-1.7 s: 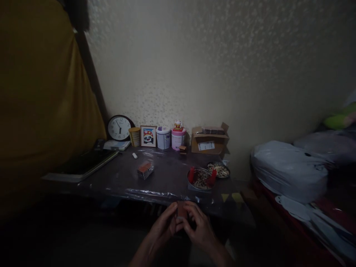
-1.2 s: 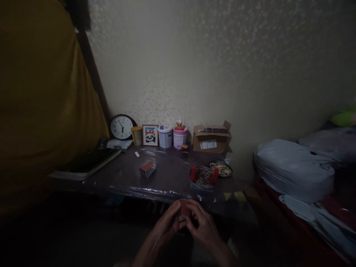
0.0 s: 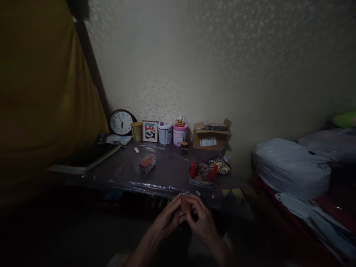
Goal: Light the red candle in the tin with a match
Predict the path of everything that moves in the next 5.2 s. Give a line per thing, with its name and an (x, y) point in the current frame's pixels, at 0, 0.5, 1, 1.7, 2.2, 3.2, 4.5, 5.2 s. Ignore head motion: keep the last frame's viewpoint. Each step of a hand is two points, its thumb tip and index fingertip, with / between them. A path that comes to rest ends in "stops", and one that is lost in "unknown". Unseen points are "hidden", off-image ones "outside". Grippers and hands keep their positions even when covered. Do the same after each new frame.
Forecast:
small brown matchbox: (185, 203) (185, 203) (181, 210) (182, 221) (182, 226) (182, 212) (179, 205) (178, 206)
left hand: (181, 200)/(185, 196) (182, 202)/(187, 197) (181, 201)/(187, 203) (185, 213)/(189, 220) (188, 218)/(193, 222) (181, 205)/(188, 197) (178, 197)/(182, 193) (178, 196)/(179, 199)
right hand: (189, 211)/(184, 201) (190, 210)/(185, 203) (193, 201)/(190, 205) (190, 216)/(188, 222) (191, 224)/(189, 226) (195, 202)/(197, 204) (188, 202)/(184, 203) (186, 202)/(184, 204)

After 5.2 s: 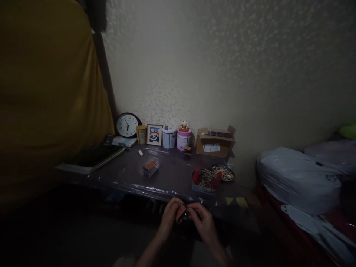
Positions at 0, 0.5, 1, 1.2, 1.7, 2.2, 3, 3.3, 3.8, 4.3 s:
small brown matchbox: (181, 212) (181, 207) (185, 209) (188, 206) stops
left hand: (181, 202)/(182, 205) (179, 200)/(181, 201) (187, 201)/(188, 204) (189, 206)/(190, 201) (190, 208)/(190, 202) (189, 208)/(188, 202) (186, 204)/(187, 200) stops
right hand: (189, 208)/(187, 210) (186, 215)/(184, 211) (189, 212)/(189, 209) (194, 208)/(193, 208) (195, 209)/(193, 208) (194, 209)/(194, 207) (205, 199)/(202, 200) (204, 199)/(203, 199) (204, 199)/(202, 200) (200, 204)/(197, 203)

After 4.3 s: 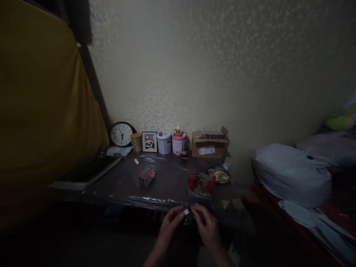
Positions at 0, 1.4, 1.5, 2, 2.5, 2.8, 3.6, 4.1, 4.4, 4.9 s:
small brown matchbox: (184, 214) (179, 223) (180, 224) (180, 220) (169, 223) (160, 225) stops
wooden matchstick: (190, 208) (186, 219) (187, 221) (188, 213) (203, 205) (207, 201) (203, 196) (202, 194) (200, 191) (198, 187)
left hand: (184, 214)/(184, 209) (178, 224)/(179, 219) (178, 223)/(180, 218) (178, 221)/(179, 216) (169, 223)/(171, 218) (160, 225)/(162, 221) (158, 225)/(161, 222) stops
right hand: (196, 212)/(192, 210) (194, 224)/(189, 223) (194, 223)/(189, 222) (198, 221)/(192, 220) (209, 208)/(207, 209) (211, 204)/(209, 207) (208, 199)/(206, 200) (205, 196)/(204, 196) (203, 193)/(204, 194) (201, 189)/(203, 189)

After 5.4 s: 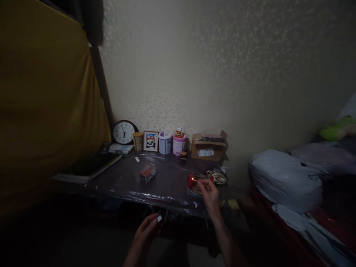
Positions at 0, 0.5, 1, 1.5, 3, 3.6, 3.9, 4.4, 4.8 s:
small brown matchbox: (157, 220) (157, 220) (156, 219) (156, 219) (166, 224) (174, 233) (174, 235) (174, 232) (177, 233)
left hand: (156, 218)/(159, 215) (156, 218)/(158, 215) (155, 217)/(157, 214) (154, 217)/(156, 215) (165, 223)/(166, 218) (168, 235)/(169, 224) (169, 228)/(178, 229) (167, 233)/(174, 225) (171, 232)/(178, 228)
right hand: (198, 182)/(199, 183) (199, 177)/(199, 178) (198, 175)/(197, 177) (198, 175)/(197, 177) (221, 188)/(220, 189) (177, 241)/(176, 232) (179, 243)/(176, 234) (177, 243)/(174, 231) (180, 241)/(177, 235)

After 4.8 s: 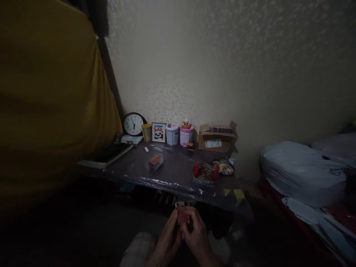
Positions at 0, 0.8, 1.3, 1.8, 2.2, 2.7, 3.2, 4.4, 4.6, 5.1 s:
small brown matchbox: (182, 214) (177, 230) (177, 235) (179, 238) (180, 242) (181, 242) (179, 230) (179, 216) (179, 212) (180, 211)
left hand: (177, 212)/(183, 210) (176, 221)/(183, 221) (178, 226)/(183, 227) (181, 226)/(187, 227) (184, 232)/(188, 235) (184, 234)/(189, 230) (179, 227)/(182, 215) (178, 213)/(181, 207) (179, 209)/(181, 205) (180, 209)/(182, 204)
right hand: (185, 221)/(182, 216) (186, 219)/(182, 224) (184, 227)/(180, 228) (186, 229)/(182, 227) (186, 233)/(185, 234) (187, 233)/(186, 236) (193, 212)/(190, 209) (191, 206)/(189, 208) stops

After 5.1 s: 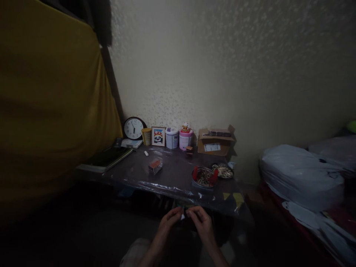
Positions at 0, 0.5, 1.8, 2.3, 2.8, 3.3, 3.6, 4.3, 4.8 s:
small brown matchbox: (180, 215) (179, 215) (184, 207) (182, 205) (183, 205) (181, 205) (180, 205) (178, 205) (165, 212)
wooden matchstick: (187, 210) (188, 209) (191, 205) (201, 196) (192, 200) (201, 196) (200, 195) (203, 195) (207, 183)
left hand: (179, 213)/(182, 208) (178, 215)/(179, 211) (182, 208)/(183, 205) (180, 205)/(182, 203) (182, 205)/(183, 203) (180, 205)/(181, 203) (179, 206)/(181, 204) (177, 206)/(179, 203) (165, 211)/(168, 209)
right hand: (190, 211)/(190, 214) (192, 209)/(192, 212) (197, 208)/(194, 208) (206, 199)/(204, 199) (198, 203)/(196, 206) (205, 197)/(202, 199) (204, 200)/(201, 200) (207, 198)/(205, 199) (212, 186)/(210, 187)

